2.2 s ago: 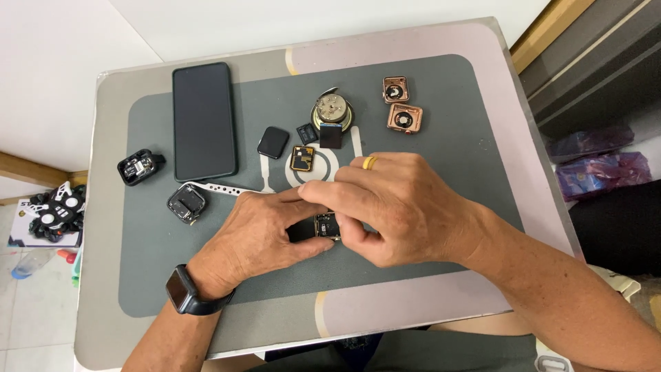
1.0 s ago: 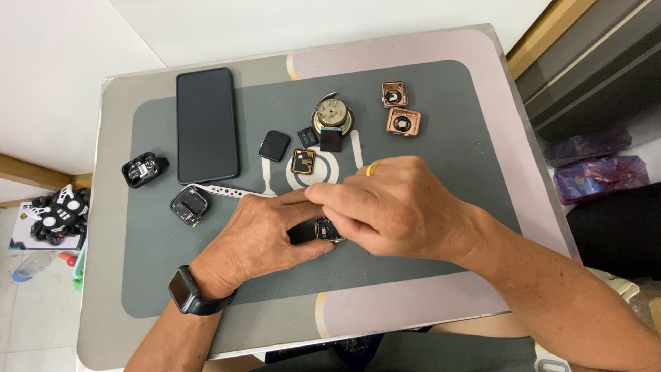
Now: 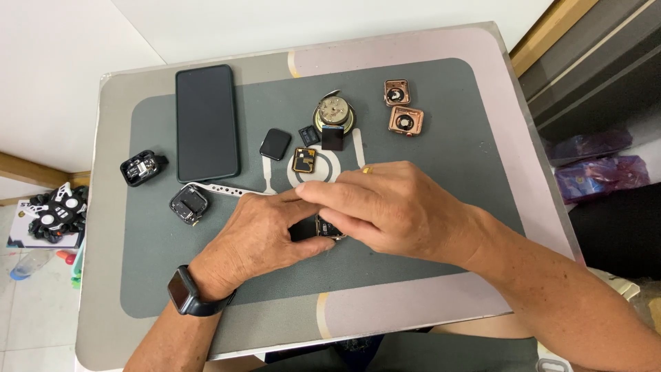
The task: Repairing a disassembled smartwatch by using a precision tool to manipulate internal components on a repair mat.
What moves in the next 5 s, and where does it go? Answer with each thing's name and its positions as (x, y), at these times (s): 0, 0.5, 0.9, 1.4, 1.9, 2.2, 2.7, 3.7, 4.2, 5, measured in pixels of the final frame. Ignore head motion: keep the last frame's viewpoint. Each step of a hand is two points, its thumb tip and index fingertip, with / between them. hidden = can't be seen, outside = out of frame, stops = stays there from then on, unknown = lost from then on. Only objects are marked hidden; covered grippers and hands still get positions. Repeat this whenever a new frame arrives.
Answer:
left hand: (327, 241)/(324, 217) (325, 241)/(326, 216) (326, 240)/(329, 212) (341, 249)/(329, 186) (328, 239)/(330, 217) (331, 237)/(326, 219) (329, 242)/(327, 214) (329, 241)/(330, 212) (341, 244)/(334, 192) (329, 242)/(336, 210)
right hand: (320, 205)/(306, 188) (341, 195)/(297, 189) (342, 188)/(303, 188) (355, 203)/(305, 195) (352, 199)/(302, 191) (322, 207)/(309, 167) (332, 288)/(326, 137) (350, 189)/(308, 169) (349, 199)/(309, 182) (340, 192)/(304, 181)

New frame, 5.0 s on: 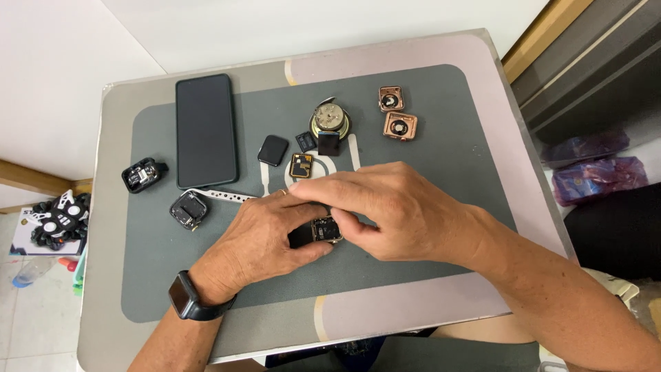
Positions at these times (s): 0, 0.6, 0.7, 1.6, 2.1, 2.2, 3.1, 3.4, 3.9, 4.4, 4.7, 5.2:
opened smartwatch body with exposed black internals: (326, 229) (326, 231) (325, 230) (325, 230) (344, 233) (343, 234) (331, 253) (331, 252) (325, 259) (325, 266) (323, 257) (328, 260)
small dark precision screwdriver: hidden (333, 200) (335, 200) (350, 200) (358, 200) (358, 204) (347, 224) (344, 231) hidden hidden hidden hidden
left hand: (325, 245)/(332, 214) (325, 247)/(330, 212) (323, 244)/(327, 216) (324, 246)/(326, 216) (349, 246)/(332, 219) (348, 249)/(331, 221) (336, 270)/(319, 238) (336, 270)/(320, 240) (333, 271)/(321, 241) (332, 278)/(324, 239) (330, 269)/(321, 233) (343, 263)/(331, 220)
right hand: (334, 197)/(298, 186) (328, 200)/(305, 181) (336, 204)/(295, 192) (340, 205)/(293, 193) (336, 193)/(313, 180) (351, 196)/(308, 188) (329, 223)/(295, 219) (334, 224)/(296, 217) (312, 235)/(299, 227) (330, 227)/(301, 229) (323, 221)/(294, 220) (342, 226)/(296, 240)

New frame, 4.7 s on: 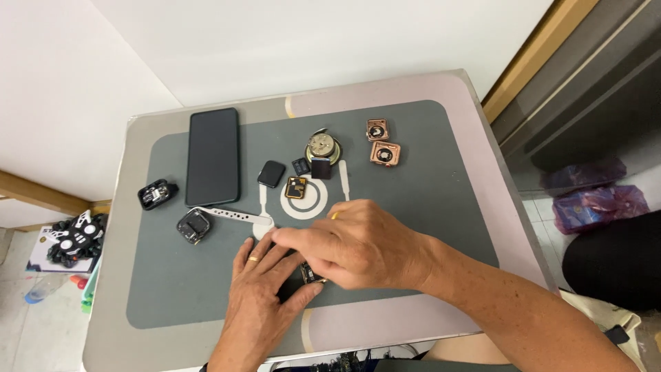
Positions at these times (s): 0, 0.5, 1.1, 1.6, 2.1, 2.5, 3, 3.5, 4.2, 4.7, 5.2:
left hand: (317, 285)/(310, 250) (329, 279)/(317, 238) (326, 281)/(313, 246) (324, 281)/(315, 254) (315, 292)/(308, 262) (306, 292)/(302, 263) (328, 282)/(320, 253) (326, 286)/(320, 251) (326, 285)/(318, 255) (324, 289)/(313, 257) (327, 287)/(319, 249)
right hand: (305, 236)/(278, 233) (321, 240)/(277, 250) (304, 237)/(286, 225) (317, 241)/(272, 239) (308, 231)/(278, 228) (310, 251)/(266, 247) (316, 239)/(272, 240) (303, 235)/(281, 232) (313, 242)/(267, 243) (296, 306)/(278, 220) (303, 240)/(289, 238)

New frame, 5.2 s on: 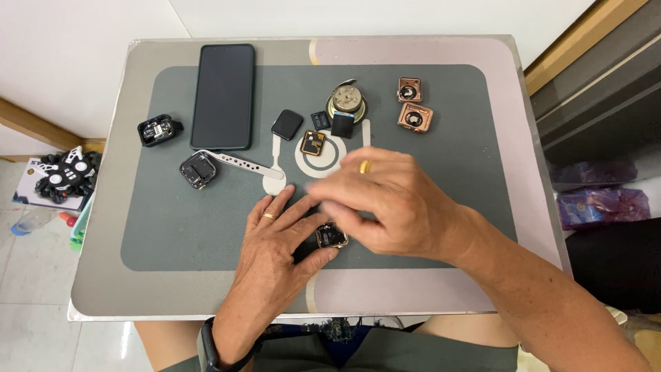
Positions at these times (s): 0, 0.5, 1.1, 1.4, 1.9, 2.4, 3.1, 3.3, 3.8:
right hand: (324, 196)/(311, 191) (344, 209)/(339, 228) (332, 204)/(298, 191) (328, 194)/(307, 183) (340, 193)/(298, 185) (349, 212)/(299, 215) (335, 220)/(289, 227) (347, 211)/(293, 215) (328, 199)/(301, 199)

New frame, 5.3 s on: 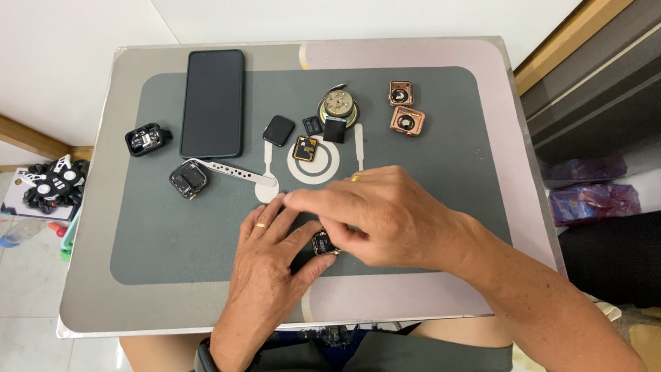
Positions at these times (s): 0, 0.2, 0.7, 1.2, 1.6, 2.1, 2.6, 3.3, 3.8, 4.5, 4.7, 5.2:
right hand: (331, 198)/(293, 201) (321, 204)/(292, 209) (326, 198)/(295, 195) (333, 206)/(290, 207) (334, 203)/(288, 205) (318, 200)/(303, 192) (344, 207)/(294, 201) (332, 201)/(286, 199) (349, 208)/(290, 204) (320, 198)/(297, 192) (332, 207)/(284, 202) (319, 210)/(289, 201)

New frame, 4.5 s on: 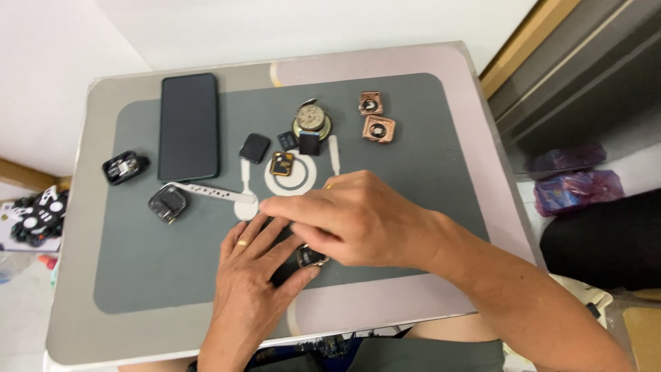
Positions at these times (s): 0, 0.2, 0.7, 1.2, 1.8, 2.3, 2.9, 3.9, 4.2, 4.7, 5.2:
right hand: (295, 213)/(269, 210) (307, 221)/(256, 221) (295, 224)/(261, 219) (290, 220)/(286, 217) (312, 222)/(263, 231) (292, 229)/(263, 232) (302, 216)/(265, 219) (314, 213)/(272, 222) (299, 214)/(276, 221) (314, 214)/(272, 223) (317, 227)/(267, 229)

